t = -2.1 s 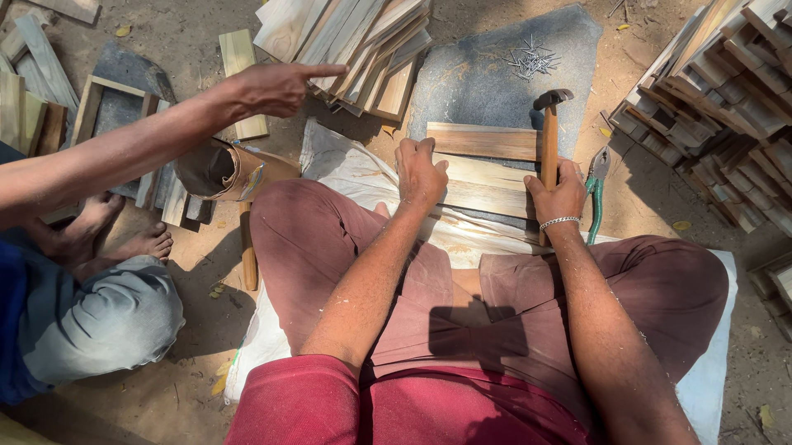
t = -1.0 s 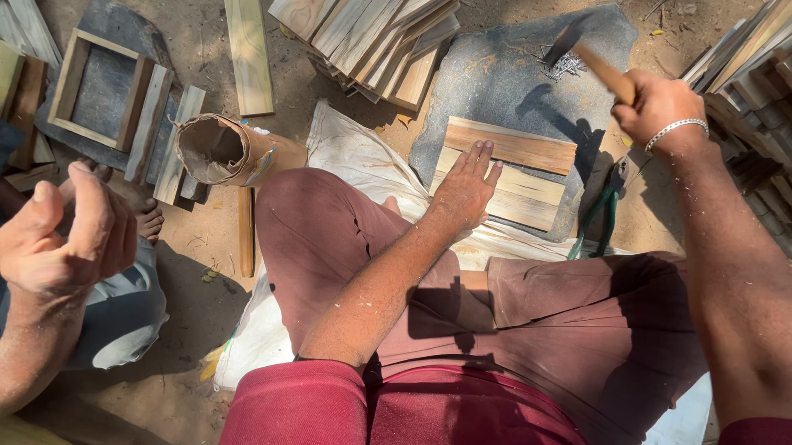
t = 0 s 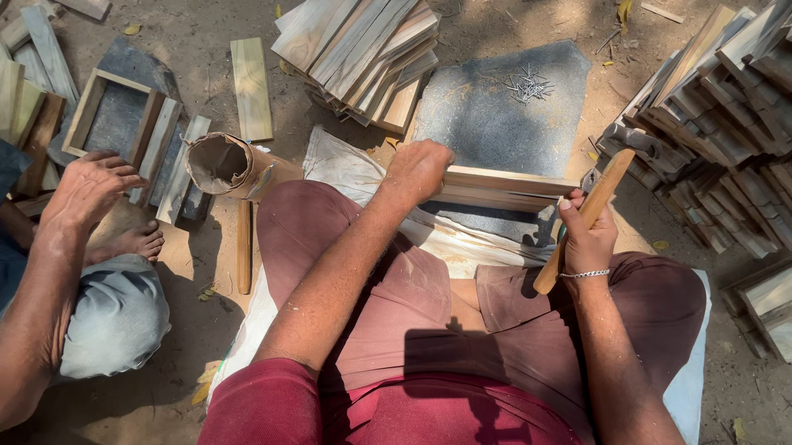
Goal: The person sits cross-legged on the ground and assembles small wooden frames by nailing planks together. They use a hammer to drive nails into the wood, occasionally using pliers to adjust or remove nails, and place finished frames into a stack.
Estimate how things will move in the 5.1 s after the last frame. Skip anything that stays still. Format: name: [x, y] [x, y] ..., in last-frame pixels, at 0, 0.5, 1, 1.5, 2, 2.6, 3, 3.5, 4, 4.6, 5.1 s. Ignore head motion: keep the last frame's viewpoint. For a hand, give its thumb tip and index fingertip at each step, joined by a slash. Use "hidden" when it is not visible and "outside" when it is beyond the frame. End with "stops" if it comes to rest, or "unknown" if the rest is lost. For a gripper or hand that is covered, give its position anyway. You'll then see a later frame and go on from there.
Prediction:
claw hammer with wooden handle: [592, 210] [719, 291] [671, 281] [614, 266] [714, 284] [669, 277] [680, 257] [520, 276] [475, 255] stops
wooden panel with reddish-brown plank: [501, 189] [507, 188] [504, 194] [570, 191] [653, 196] [623, 178] [528, 181] [530, 128] outside outside outside
left hand: [437, 174]/[444, 170] [440, 181]/[449, 180] [443, 189]/[451, 184] [553, 187]/[559, 171] [676, 200]/[636, 184] [607, 175]/[610, 160] [461, 179]/[468, 172] [481, 185]/[474, 165] [512, 232]/[515, 217] [481, 212]/[479, 196] [410, 194]/[405, 181]
right hand: [566, 202]/[570, 202] [694, 279]/[727, 261] [591, 268]/[610, 258] [594, 281]/[589, 273] [696, 297]/[683, 289] [658, 293]/[646, 287] [625, 271]/[633, 272] [529, 243]/[537, 235] outside [778, 340]/outside outside

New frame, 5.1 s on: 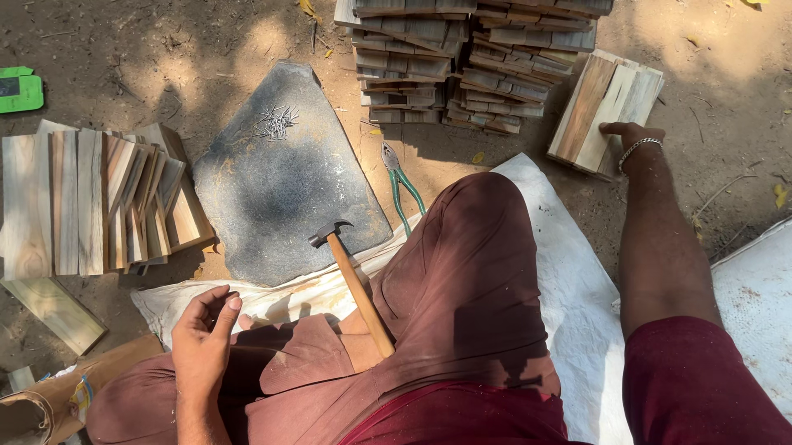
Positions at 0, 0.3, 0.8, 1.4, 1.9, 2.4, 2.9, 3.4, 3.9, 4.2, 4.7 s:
wooden panel with reddish-brown plank: [606, 111] [599, 116] [640, 81] [597, 96] [587, 90] hidden hidden hidden hidden [534, 121] [534, 121]
small stack of nailed wooden panels: [599, 136] [592, 137] [623, 104] [589, 128] [578, 131] [545, 137] stops
set of pale wooden planks: [32, 204] [32, 204] [32, 204] [32, 204] [32, 204] [32, 204] [32, 204] [39, 224] [135, 175] [280, 187] [271, 187]
narrow wooden strip: hidden hidden hidden hidden hidden hidden hidden hidden [168, 201] [294, 212] [288, 212]
left hand: [236, 302]/[230, 291] [253, 295]/[245, 283] [258, 292]/[250, 280] [265, 292]/[255, 281] [276, 288]/[265, 277] [220, 276]/[201, 264] [95, 250]/outside [98, 251]/[13, 290] [155, 239]/[63, 241] [270, 236]/[219, 210] [268, 238]/[216, 214]
right hand: [604, 127]/[637, 135] [594, 127]/[611, 130] [607, 129]/[673, 76] [607, 113]/[635, 104] [596, 112]/[614, 117] [548, 147]/[549, 153] [148, 204]/[128, 179] [48, 188]/[14, 157] [160, 146]/[156, 117] [317, 186]/[322, 159] [318, 199]/[310, 163]

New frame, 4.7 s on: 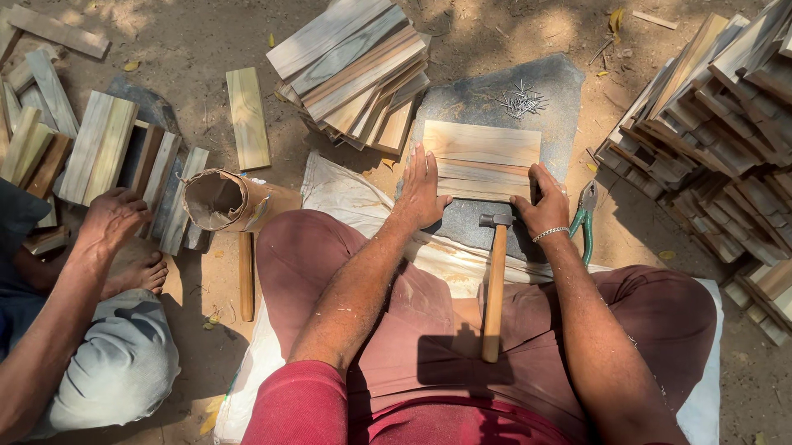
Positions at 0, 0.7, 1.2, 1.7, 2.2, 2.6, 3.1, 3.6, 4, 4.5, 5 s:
claw hammer with wooden handle: [495, 282] [495, 282] [495, 282] [513, 296] [533, 291] [554, 258] [543, 254] [522, 232] [519, 228] [548, 229] [519, 223]
left hand: [448, 199]/[428, 152] [438, 198]/[425, 183] [415, 116]/[418, 108] [505, 101]/[505, 98] [486, 124]/[488, 118] [485, 185]/[484, 182] [483, 185]/[482, 186] [484, 187]/[483, 187] [481, 185]/[482, 184] [479, 191]/[479, 190] [477, 191]/[476, 174]
right hand: [513, 200]/[534, 167] [524, 203]/[545, 179] [498, 258]/[541, 219] [501, 282]/[515, 251] [524, 289]/[533, 257] [535, 275]/[545, 254] [528, 262]/[530, 257] [519, 251]/[535, 256] [517, 246]/[534, 250] [524, 251]/[538, 250] [517, 241]/[535, 245]

